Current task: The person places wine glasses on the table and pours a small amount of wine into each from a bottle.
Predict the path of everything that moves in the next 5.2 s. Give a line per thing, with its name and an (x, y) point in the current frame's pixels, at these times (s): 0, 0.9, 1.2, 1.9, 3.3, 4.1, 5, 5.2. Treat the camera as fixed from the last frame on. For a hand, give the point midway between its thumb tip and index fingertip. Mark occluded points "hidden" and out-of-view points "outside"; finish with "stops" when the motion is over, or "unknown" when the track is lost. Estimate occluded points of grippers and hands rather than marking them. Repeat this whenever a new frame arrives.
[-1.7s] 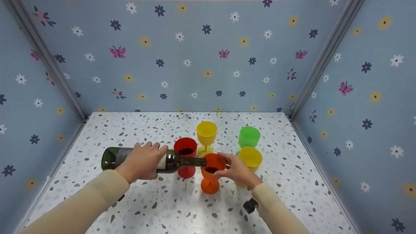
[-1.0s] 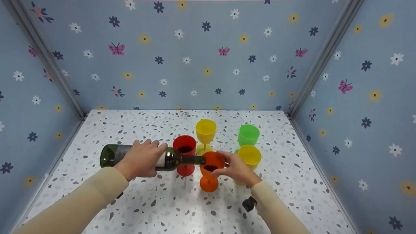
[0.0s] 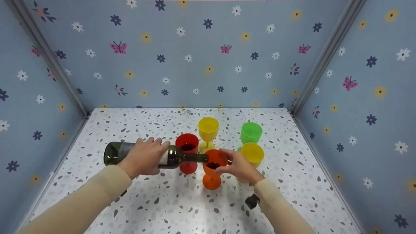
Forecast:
green wine bottle: (155, 155) (154, 156) (155, 156) (154, 156) (164, 159) (178, 149) (190, 148) (192, 147)
left hand: (159, 155) (159, 157) (159, 156) (159, 155) (167, 158) (182, 149) (194, 148) (195, 147)
right hand: (211, 156) (211, 157) (211, 156) (211, 156) (210, 157) (236, 142) (242, 148) (242, 149)

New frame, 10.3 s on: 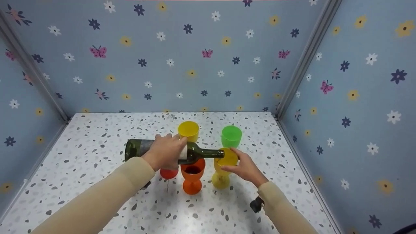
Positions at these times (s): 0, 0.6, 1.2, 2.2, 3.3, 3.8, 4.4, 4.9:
left hand: (177, 153) (178, 152) (179, 152) (178, 152) (179, 149) (179, 149) (186, 150) (183, 152)

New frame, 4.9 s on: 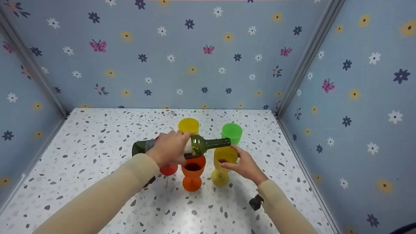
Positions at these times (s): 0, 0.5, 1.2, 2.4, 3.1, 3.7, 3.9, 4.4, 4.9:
green wine bottle: (179, 147) (166, 151) (152, 162) (124, 173) (130, 154) (144, 129) (154, 125) (172, 122) (178, 122)
left hand: (183, 149) (171, 151) (156, 162) (130, 172) (135, 154) (148, 130) (158, 125) (175, 122) (181, 123)
right hand: (220, 150) (221, 151) (221, 151) (221, 151) (231, 133) (226, 126) stops

